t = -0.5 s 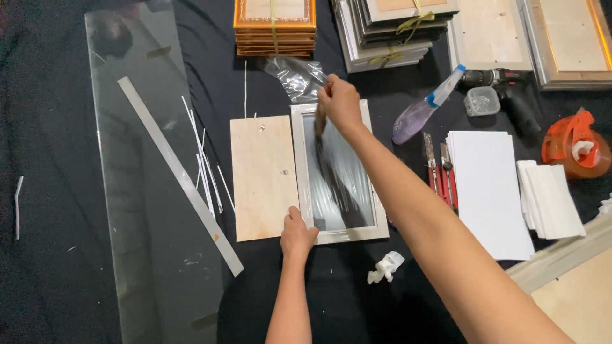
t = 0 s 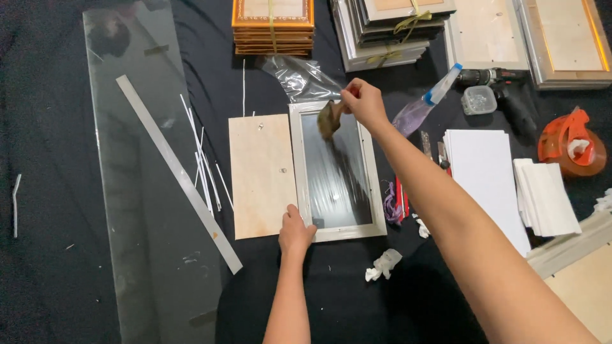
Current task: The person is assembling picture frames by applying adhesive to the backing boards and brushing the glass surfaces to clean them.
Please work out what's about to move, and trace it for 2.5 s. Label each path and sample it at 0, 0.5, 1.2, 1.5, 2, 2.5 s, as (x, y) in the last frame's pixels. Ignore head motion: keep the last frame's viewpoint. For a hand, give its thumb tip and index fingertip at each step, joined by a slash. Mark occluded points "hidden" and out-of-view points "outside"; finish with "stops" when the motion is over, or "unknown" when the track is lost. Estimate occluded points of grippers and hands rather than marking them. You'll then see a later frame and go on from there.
paintbrush with tan bristles: (332, 116) (369, 86) (344, 133) (320, 149) (327, 171) (352, 198)
right hand: (341, 94)/(345, 97) (365, 88)/(369, 88) (350, 110)/(355, 114) (326, 135)/(328, 137) (336, 160)/(340, 160) (364, 183)/(365, 187)

